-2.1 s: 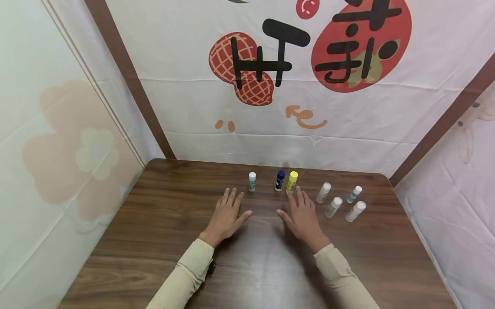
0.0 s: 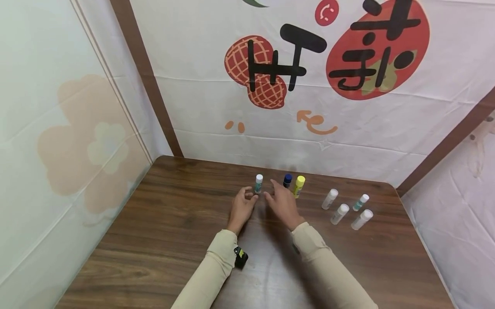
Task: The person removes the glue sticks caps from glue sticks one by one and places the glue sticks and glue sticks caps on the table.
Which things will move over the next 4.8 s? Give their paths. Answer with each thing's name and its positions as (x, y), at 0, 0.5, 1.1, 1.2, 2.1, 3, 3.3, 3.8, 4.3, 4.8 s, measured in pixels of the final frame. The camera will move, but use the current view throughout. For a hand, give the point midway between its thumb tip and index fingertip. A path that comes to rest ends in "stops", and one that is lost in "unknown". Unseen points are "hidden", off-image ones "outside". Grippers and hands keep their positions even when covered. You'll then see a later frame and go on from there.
teal glue stick: (258, 187) (258, 187) (258, 185) (258, 185) (258, 185) (259, 197) (261, 201) (265, 203) stops
white glue stick cap: (259, 178) (259, 178) (259, 177) (259, 177) (259, 179) (261, 188) (262, 192) (267, 193) stops
left hand: (244, 191) (245, 189) (247, 184) (247, 184) (249, 182) (248, 193) (250, 196) (254, 197) (256, 197) (256, 201)
right hand: (257, 185) (254, 182) (250, 178) (250, 177) (248, 178) (249, 189) (250, 193) (254, 193) stops

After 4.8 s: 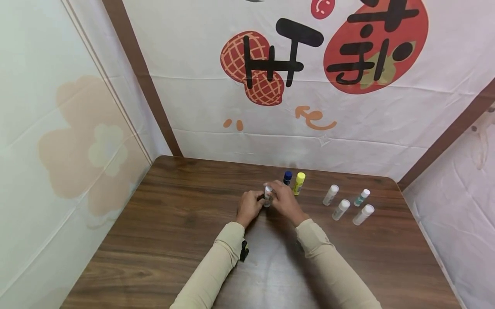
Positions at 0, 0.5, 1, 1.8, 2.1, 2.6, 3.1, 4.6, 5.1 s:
white glue stick cap: (268, 190) (273, 186) (279, 195) (277, 201) (278, 202) (284, 204) stops
right hand: (256, 188) (260, 185) (267, 193) (267, 202) (267, 202) (272, 204) (273, 206) (288, 178) (290, 178)

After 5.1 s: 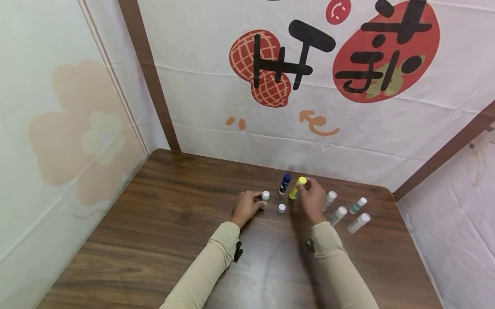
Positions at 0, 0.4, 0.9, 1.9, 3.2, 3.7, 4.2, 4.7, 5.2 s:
yellow glue stick: (296, 191) (294, 193) (285, 200) (277, 204) (267, 208) (265, 210) (264, 210) stops
yellow glue stick cap: (302, 181) (302, 183) (292, 188) (287, 193) (274, 203) (273, 204) (276, 200) (285, 206) (285, 212)
left hand: (256, 198) (256, 198) (256, 198) (257, 199) (262, 207) (260, 207) (258, 208) stops
right hand: (290, 181) (290, 184) (280, 188) (276, 192) (263, 202) (261, 203) (265, 200) (274, 203) (274, 211)

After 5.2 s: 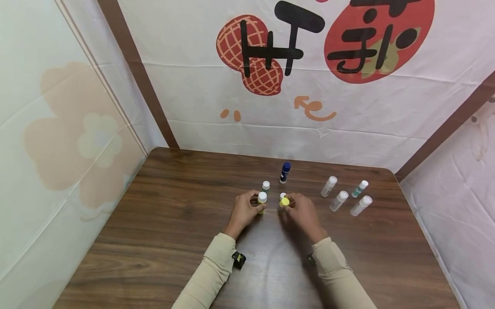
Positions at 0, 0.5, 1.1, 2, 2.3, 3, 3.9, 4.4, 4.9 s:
yellow glue stick cap: (285, 202) (284, 206) (284, 208) stops
right hand: (274, 201) (273, 207) (274, 211) (274, 212) (274, 212) (283, 198) (278, 167) stops

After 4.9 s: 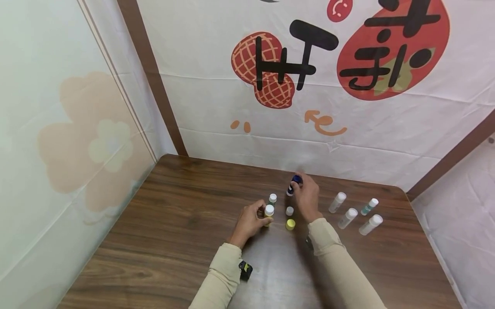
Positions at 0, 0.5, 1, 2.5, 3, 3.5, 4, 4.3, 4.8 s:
dark blue glue stick: (292, 189) (290, 187) (289, 185) (275, 199) (272, 207) (270, 211) (269, 212) (270, 211) (266, 214)
dark blue glue stick cap: (297, 179) (299, 179) (300, 179) (294, 197) (288, 206) (286, 208) (287, 208) (294, 205) (299, 212)
left hand: (259, 216) (260, 215) (260, 215) (256, 203) (263, 207) (264, 211) (263, 212) (262, 212) (258, 215)
right hand: (284, 177) (284, 176) (287, 177) (283, 196) (277, 203) (276, 207) (275, 207) (282, 204) (287, 210)

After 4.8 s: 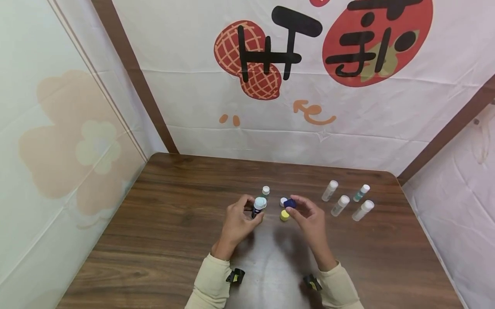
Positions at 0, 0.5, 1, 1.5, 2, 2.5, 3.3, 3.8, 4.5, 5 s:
dark blue glue stick: (258, 208) (259, 216) (259, 222) stops
dark blue glue stick cap: (290, 204) (295, 214) (292, 218) (289, 221) (287, 226) stops
left hand: (249, 210) (251, 217) (251, 222) stops
right hand: (278, 203) (282, 212) (279, 217) (276, 221) (278, 228) (276, 228) (276, 228) (275, 228) (306, 212) (329, 201)

